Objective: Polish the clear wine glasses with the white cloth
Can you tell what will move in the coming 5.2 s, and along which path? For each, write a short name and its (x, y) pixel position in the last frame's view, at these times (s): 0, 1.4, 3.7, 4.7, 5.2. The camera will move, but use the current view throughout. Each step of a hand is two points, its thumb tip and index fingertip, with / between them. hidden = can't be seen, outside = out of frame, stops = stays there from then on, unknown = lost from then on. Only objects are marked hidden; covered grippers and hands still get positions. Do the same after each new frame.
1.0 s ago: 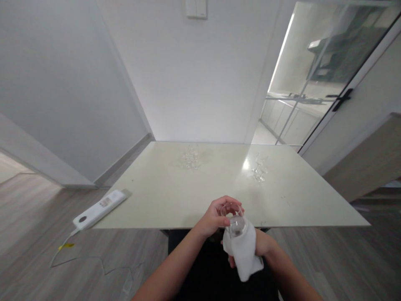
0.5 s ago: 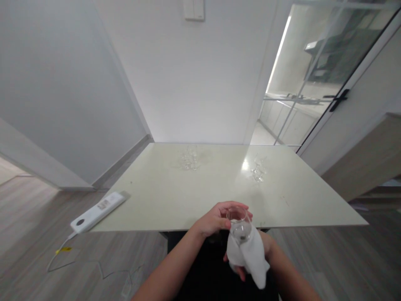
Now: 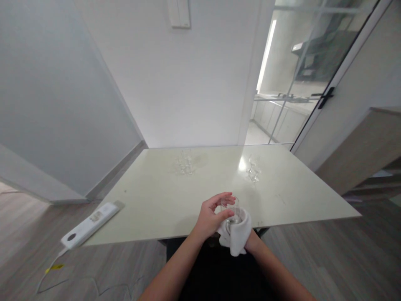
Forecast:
white cloth: (237, 237) (267, 205) (227, 179) (224, 179) (224, 183)
clear wine glass: (232, 213) (256, 187) (258, 181) stops
clear wine glass: (189, 165) (189, 165) (187, 170) (201, 169) (218, 174)
left hand: (234, 213)/(231, 194) (264, 192)/(255, 181) (188, 169)/(187, 172) (206, 170)/(199, 164) (216, 178)/(218, 170)
right hand: (224, 226)/(222, 218) (265, 205)/(265, 201) (234, 168)/(226, 171) (230, 168)/(222, 172) (223, 172)/(224, 169)

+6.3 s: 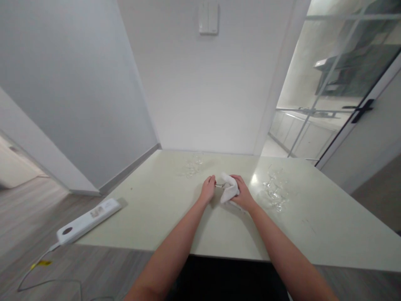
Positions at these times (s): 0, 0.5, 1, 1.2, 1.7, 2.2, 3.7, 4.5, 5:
white cloth: (229, 190) (232, 190) (239, 200) (239, 200) (233, 195) (233, 195) (233, 196) (232, 192) (235, 198)
left hand: (214, 175)/(216, 184) (215, 174)/(215, 183) (223, 186)/(225, 186) (221, 180)/(221, 187) (214, 175)/(216, 185) (215, 174)/(216, 185) (215, 176)/(217, 186) (216, 174)/(218, 184) (218, 176)/(219, 186)
right hand: (228, 196)/(229, 181) (231, 193)/(231, 182) (234, 181)/(232, 187) (232, 182)/(231, 187) (230, 193)/(230, 182) (230, 193)/(230, 182) (230, 193)/(230, 183) (229, 193)/(230, 182) (231, 187)/(231, 183)

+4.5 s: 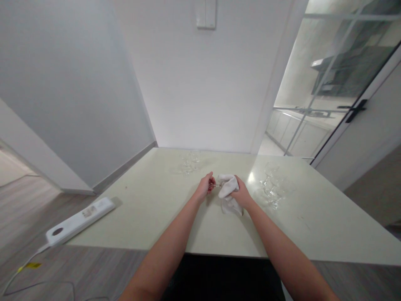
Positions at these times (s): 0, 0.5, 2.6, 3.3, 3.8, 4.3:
clear wine glass: (221, 183) (225, 186) (226, 191) stops
right hand: (226, 191)/(227, 181) (228, 185)/(228, 181) (228, 194)/(228, 192) (225, 194)/(223, 191) (228, 194)/(227, 190) (227, 196)/(226, 190)

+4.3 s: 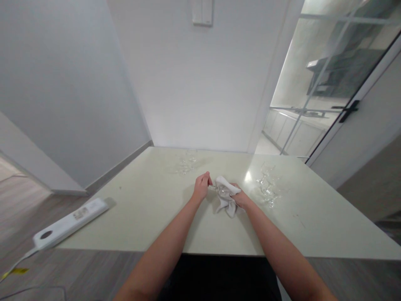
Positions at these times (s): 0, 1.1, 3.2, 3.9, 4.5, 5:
white cloth: (227, 196) (228, 199) (227, 200) (236, 186) (225, 194) (227, 195)
clear wine glass: (221, 191) (222, 191) (221, 191) (219, 180) stops
left hand: (209, 172)/(211, 185) (208, 171)/(209, 185) (208, 170)/(209, 184) (223, 178)/(223, 179) (224, 182)/(221, 172) (225, 185)/(225, 176)
right hand: (224, 195)/(223, 189) (222, 197)/(222, 187) (222, 196)/(223, 187) (229, 179)/(229, 181) (218, 196)/(220, 192) unknown

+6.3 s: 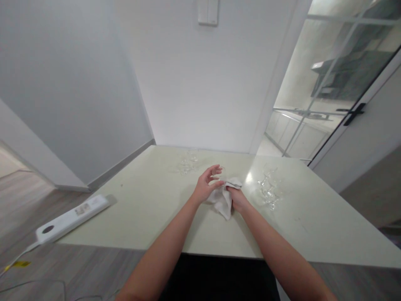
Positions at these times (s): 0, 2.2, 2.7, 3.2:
white cloth: (222, 199) hidden (223, 195) (230, 188)
clear wine glass: (217, 180) (257, 173) (255, 177) (255, 177)
left hand: (224, 183)/(219, 167) (262, 173)/(256, 160) (188, 161)/(171, 154) (187, 165)/(180, 163)

